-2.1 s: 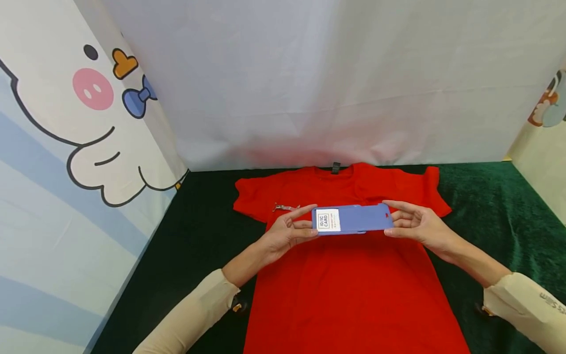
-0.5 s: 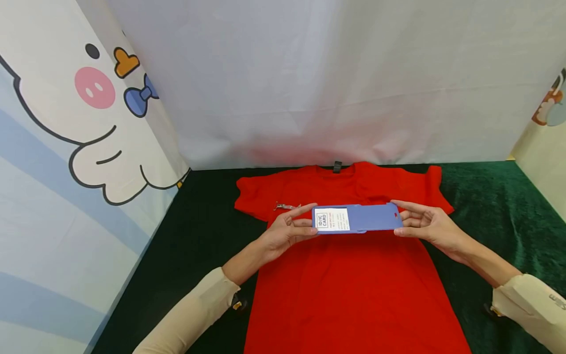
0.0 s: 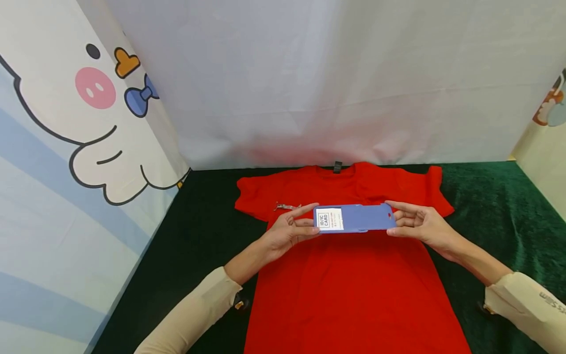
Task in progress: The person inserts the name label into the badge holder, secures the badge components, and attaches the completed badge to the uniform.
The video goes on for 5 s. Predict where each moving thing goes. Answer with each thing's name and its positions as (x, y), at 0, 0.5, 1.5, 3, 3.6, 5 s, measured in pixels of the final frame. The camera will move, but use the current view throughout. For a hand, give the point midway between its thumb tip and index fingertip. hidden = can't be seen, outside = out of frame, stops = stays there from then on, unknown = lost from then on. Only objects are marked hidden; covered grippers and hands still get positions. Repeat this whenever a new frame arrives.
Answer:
right hand: (380, 213) (372, 214) (367, 215) (361, 218) (361, 217) (361, 208)

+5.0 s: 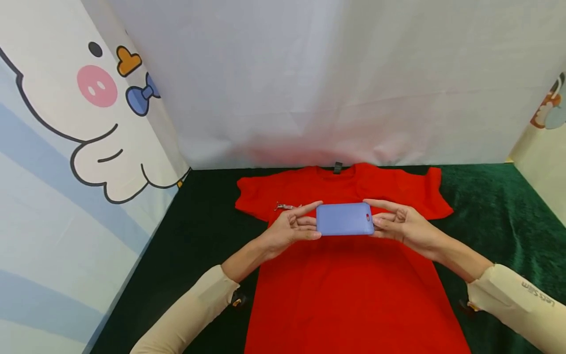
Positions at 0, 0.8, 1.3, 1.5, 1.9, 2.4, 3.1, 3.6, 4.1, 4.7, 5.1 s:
blue badge holder with white name card: (345, 219) (346, 221) (352, 222) (355, 224) (357, 234) (348, 224) (358, 222) (361, 222) (361, 223) (352, 229) (343, 240)
metal badge clip with clear strap and pin: (287, 206) (287, 206) (287, 206) (287, 206) (287, 206) (287, 206) (287, 206) (290, 208) (289, 207) (308, 209) (317, 210)
left hand: (314, 215) (317, 220) (325, 230) (329, 233) (333, 239) (328, 229) (277, 199) (279, 207) (280, 202) (299, 200) (310, 201)
right hand: (361, 209) (361, 211) (361, 212) (359, 211) (352, 213) (353, 224) (363, 223) (365, 221) (365, 222) (357, 226) (348, 234)

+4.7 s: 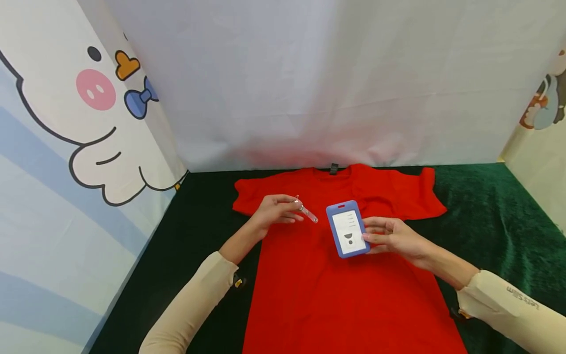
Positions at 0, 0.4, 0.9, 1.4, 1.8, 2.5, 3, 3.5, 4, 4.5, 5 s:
blue badge holder with white name card: (348, 229) (339, 239) (339, 244) (339, 244) (340, 244) (340, 243) (340, 243) (339, 244) (339, 244) (341, 242) (347, 240)
metal badge clip with clear strap and pin: (305, 209) (314, 210) (318, 209) (320, 212) (320, 208) (324, 205) (323, 203) (324, 204) (325, 204) (329, 202) (320, 207)
left hand: (295, 201) (307, 201) (310, 201) (314, 204) (319, 211) stops
right hand: (353, 226) (345, 233) (344, 237) (344, 237) (343, 237) (345, 238) (344, 238) (344, 240) (342, 241) (344, 239) (347, 233)

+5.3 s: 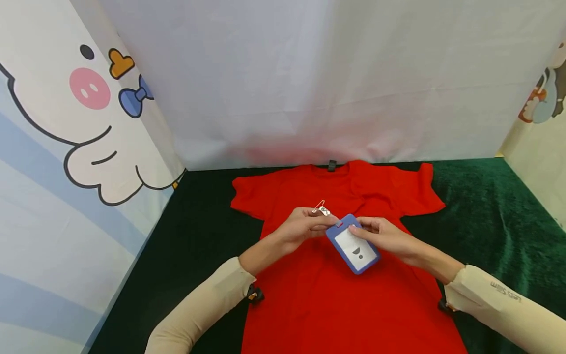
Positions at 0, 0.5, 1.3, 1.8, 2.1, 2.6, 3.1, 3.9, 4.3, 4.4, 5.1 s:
blue badge holder with white name card: (353, 244) (362, 247) (370, 247) (368, 243) (367, 243) (364, 237) (365, 238) (350, 257) (348, 256) (348, 256) (345, 253)
metal badge clip with clear strap and pin: (325, 211) (331, 213) (333, 225) (331, 229) (333, 230) (333, 227) (332, 224) (339, 219) (340, 219) stops
left hand: (329, 216) (331, 220) (327, 224) (328, 229) (330, 230) (332, 227) (328, 225) (325, 213) (327, 212) (328, 211) (329, 206)
right hand: (341, 226) (339, 225) (337, 226) (339, 232) (340, 232) (338, 228) (337, 228) (338, 231) (337, 217) (337, 212) (339, 209)

